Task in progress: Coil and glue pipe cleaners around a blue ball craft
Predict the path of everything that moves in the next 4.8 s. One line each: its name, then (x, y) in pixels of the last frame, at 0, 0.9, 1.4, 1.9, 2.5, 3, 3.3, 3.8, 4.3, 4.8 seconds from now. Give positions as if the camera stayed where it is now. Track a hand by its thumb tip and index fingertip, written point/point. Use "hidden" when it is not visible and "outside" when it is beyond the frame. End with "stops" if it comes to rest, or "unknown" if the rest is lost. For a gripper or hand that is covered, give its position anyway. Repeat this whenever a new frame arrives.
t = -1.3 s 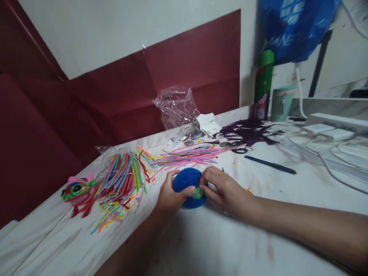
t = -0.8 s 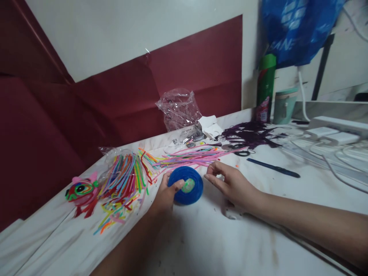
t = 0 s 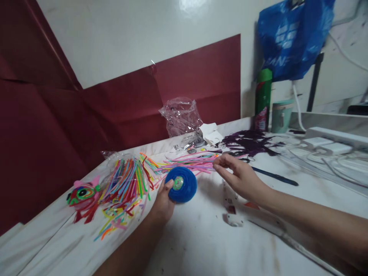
blue pipe cleaner ball with green center: (182, 185) (176, 182) (192, 196) (195, 198) (185, 186) (184, 186) (182, 185) stops
white hot glue gun: (233, 208) (233, 208) (233, 208) (233, 208) (233, 208) (233, 208) (233, 208) (240, 207) (210, 180) (216, 188)
left hand: (173, 178)/(173, 172) (163, 177)/(168, 170) (183, 192)/(187, 180) (185, 195)/(191, 182) (176, 181)/(178, 176) (175, 181)/(176, 176) stops
right hand: (215, 166)/(215, 170) (234, 162)/(231, 166) (234, 160)/(233, 164) (236, 156)/(232, 158) (234, 171)/(239, 178) (272, 221)/(251, 210) (274, 217)/(252, 203) (259, 210)/(250, 212) (211, 189)/(206, 189) (217, 202)/(214, 203)

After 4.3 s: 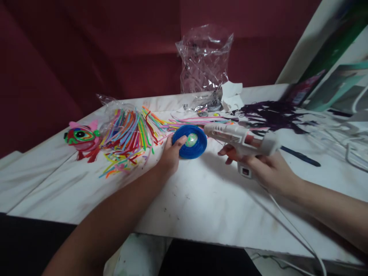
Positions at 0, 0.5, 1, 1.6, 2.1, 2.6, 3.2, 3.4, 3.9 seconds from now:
white hot glue gun: (243, 140) (244, 153) (240, 154) stops
right hand: (234, 152)/(225, 151) (237, 165)/(231, 166) (236, 165)/(230, 170) (234, 165)/(230, 169) (234, 165)/(235, 171) (233, 166)/(232, 170) (236, 165)/(233, 170) (234, 166)/(231, 170) (234, 165)/(230, 168)

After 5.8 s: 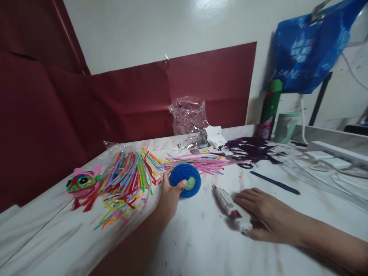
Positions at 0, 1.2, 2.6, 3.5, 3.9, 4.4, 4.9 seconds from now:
blue pipe cleaner ball with green center: (185, 180) (196, 186) (199, 188) (193, 187) stops
white hot glue gun: (233, 211) (233, 223) stops
left hand: (185, 180)/(175, 170) (200, 191)/(184, 173) (201, 191)/(189, 174) (189, 179)/(185, 175) (187, 177)/(185, 173) (192, 183)/(180, 175) (194, 185)/(182, 175)
right hand: (244, 226)/(235, 208) (211, 188)/(205, 178) (212, 186)/(207, 177) (221, 175)/(215, 180) (215, 175)/(210, 178) (215, 191)/(206, 193) (214, 184)/(208, 186)

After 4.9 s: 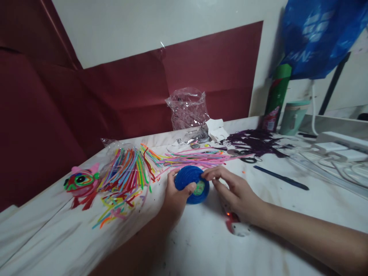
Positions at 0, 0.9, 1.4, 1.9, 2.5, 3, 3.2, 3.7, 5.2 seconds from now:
left hand: (193, 182)/(180, 171) (198, 191)/(183, 173) (201, 196)/(184, 176) (202, 197)/(184, 176) (201, 196)/(183, 176) (189, 184)/(181, 173) (188, 181)/(181, 172) (194, 185)/(183, 172) (195, 185)/(183, 172)
right hand: (214, 181)/(207, 184) (212, 178)/(207, 182) (208, 187)/(209, 187) (210, 196)/(203, 195) (210, 197)/(202, 197) unknown

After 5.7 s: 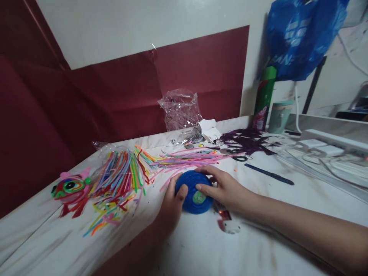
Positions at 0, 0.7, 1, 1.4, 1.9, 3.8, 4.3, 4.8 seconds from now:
blue pipe cleaner ball with green center: (194, 192) (193, 191) (190, 188) (194, 193) (167, 171) (153, 166) (149, 166) (150, 166)
left hand: (187, 184)/(184, 175) (192, 189)/(182, 176) (188, 186)/(179, 174) (196, 196)/(185, 178) (160, 167)/(155, 165) (148, 163)/(141, 161) (144, 162)/(139, 161) (143, 163)/(141, 162)
right hand: (197, 185)/(194, 173) (196, 182)/(193, 174) (203, 167)/(202, 170) (207, 162)/(204, 163) (199, 155)/(200, 155) (202, 138)/(202, 136) (204, 129)/(204, 126) (212, 139)/(212, 136)

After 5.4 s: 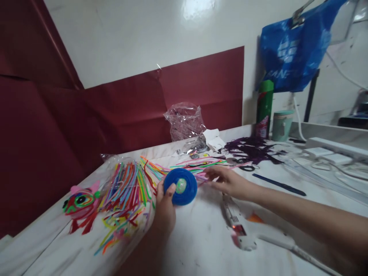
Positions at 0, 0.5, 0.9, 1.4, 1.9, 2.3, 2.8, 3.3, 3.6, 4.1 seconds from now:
blue pipe cleaner ball with green center: (181, 186) (195, 192) (199, 199) (201, 193) (201, 190) (202, 187) (202, 186) (204, 192) (203, 197) (203, 198)
left hand: (173, 183)/(168, 177) (181, 188)/(181, 181) (198, 200)/(186, 184) (180, 185)/(186, 181) (184, 185)/(184, 192) (181, 186)/(182, 195) (180, 187)/(181, 195) (182, 188)/(184, 192) (197, 197)/(189, 183) (182, 191)/(183, 189)
right hand: (207, 184)/(202, 175) (204, 212)/(197, 172) (207, 218)/(197, 180) (208, 213)/(199, 172) (210, 205)/(200, 171) (213, 193)/(202, 173) (212, 192)/(202, 173) (212, 210)/(200, 171) (208, 216)/(199, 175) (211, 222)/(202, 176)

